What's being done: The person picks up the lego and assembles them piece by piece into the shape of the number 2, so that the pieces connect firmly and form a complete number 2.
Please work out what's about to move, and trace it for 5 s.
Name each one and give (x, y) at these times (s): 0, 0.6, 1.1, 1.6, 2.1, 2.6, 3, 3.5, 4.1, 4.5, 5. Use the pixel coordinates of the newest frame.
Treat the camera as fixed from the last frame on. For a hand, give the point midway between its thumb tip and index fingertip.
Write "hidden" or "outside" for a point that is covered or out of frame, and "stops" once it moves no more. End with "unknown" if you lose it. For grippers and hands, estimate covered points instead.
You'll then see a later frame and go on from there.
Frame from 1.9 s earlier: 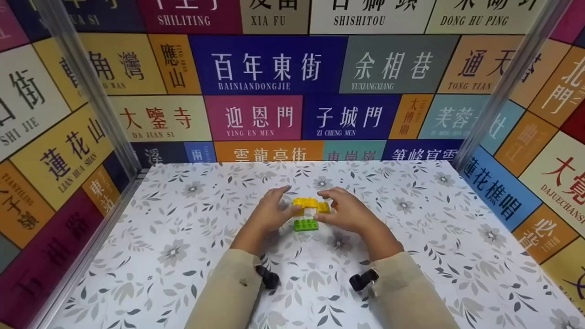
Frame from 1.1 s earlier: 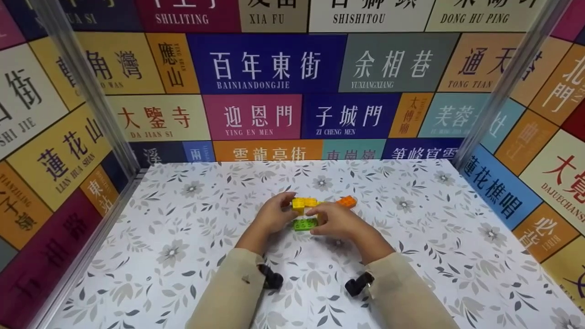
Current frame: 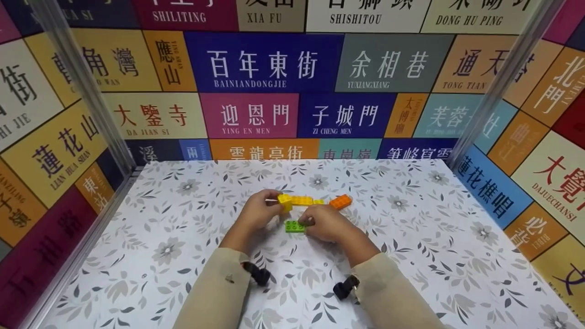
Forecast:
green lego plate: (295, 227) (283, 232) stops
yellow square lego brick: (285, 202) (275, 209) (273, 216) (274, 223) stops
left hand: (290, 198) (279, 203) (277, 211) (278, 217) (281, 219) stops
right hand: (308, 223) (297, 226) (294, 228) (294, 227) (294, 227) (294, 227) (293, 226) (293, 227) (294, 222) (319, 198) (345, 188)

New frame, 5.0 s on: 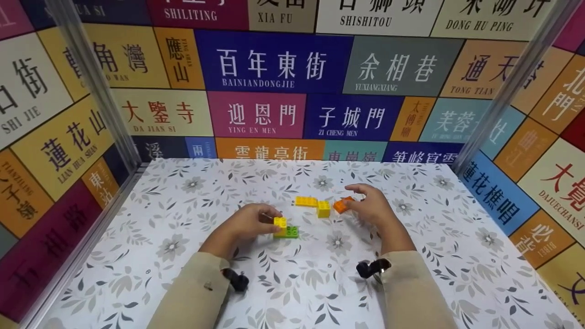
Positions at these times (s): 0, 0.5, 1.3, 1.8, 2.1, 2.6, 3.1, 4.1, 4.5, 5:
orange lego brick: (344, 205) (345, 204) (342, 205) (343, 199) (344, 196) (326, 196) (304, 205) (284, 215) stops
right hand: (350, 190) (352, 195) (354, 198) (356, 193) (357, 191) (338, 191) (315, 200) (298, 210) stops

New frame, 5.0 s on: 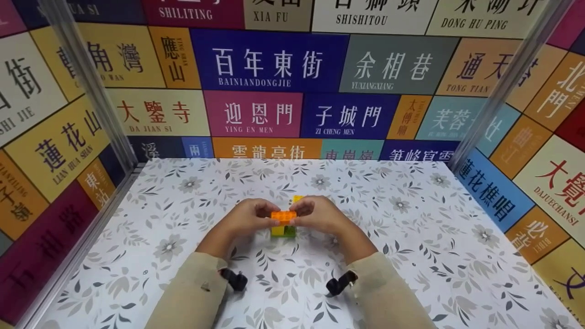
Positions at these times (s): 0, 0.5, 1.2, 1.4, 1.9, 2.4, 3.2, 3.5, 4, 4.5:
yellow square lego brick: (321, 208) (321, 208) (321, 208) (321, 208) (321, 208) (321, 208) (322, 207) (321, 203) (315, 197) (305, 198)
right hand: (296, 212) (296, 213) (301, 207) (308, 200) (328, 191) (327, 198) (327, 200) (326, 197) (320, 190) (311, 191)

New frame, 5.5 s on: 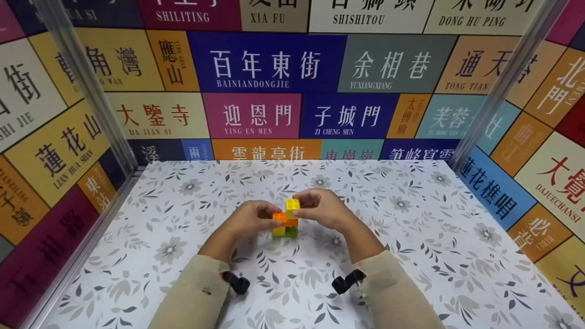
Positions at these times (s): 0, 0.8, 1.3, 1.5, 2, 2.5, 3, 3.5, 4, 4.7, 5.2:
right hand: (299, 201) (297, 204) (297, 203) (297, 202) (298, 203) (298, 202) (312, 192) (319, 193) (316, 193) stops

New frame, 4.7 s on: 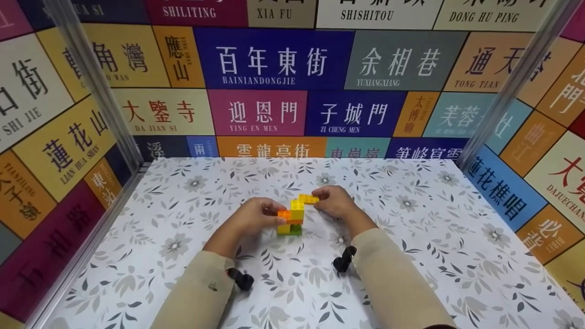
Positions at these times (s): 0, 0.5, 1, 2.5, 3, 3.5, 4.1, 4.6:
long yellow lego plate: (309, 199) (309, 194) (307, 191) (290, 202) stops
right hand: (319, 195) (319, 191) (317, 187) (301, 198) stops

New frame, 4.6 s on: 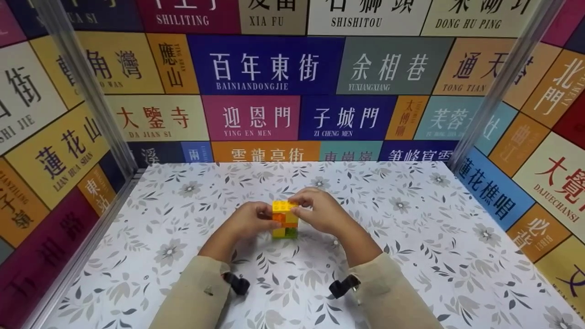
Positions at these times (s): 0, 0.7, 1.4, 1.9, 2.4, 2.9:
yellow square lego brick: (279, 232) (279, 232) (279, 229) (281, 224) (283, 219) (285, 216)
orange lego brick: (284, 222) (284, 222) (284, 218) (286, 213) (289, 207) (290, 207)
yellow square lego brick: (292, 218) (292, 218) (292, 210) (294, 204) stops
long yellow lego plate: (284, 207) (286, 207) (285, 200) (287, 194) (288, 188) (289, 194)
left hand: (285, 217) (285, 217) (285, 211) (283, 205) stops
right hand: (295, 202) (299, 206) (299, 206) (304, 200) stops

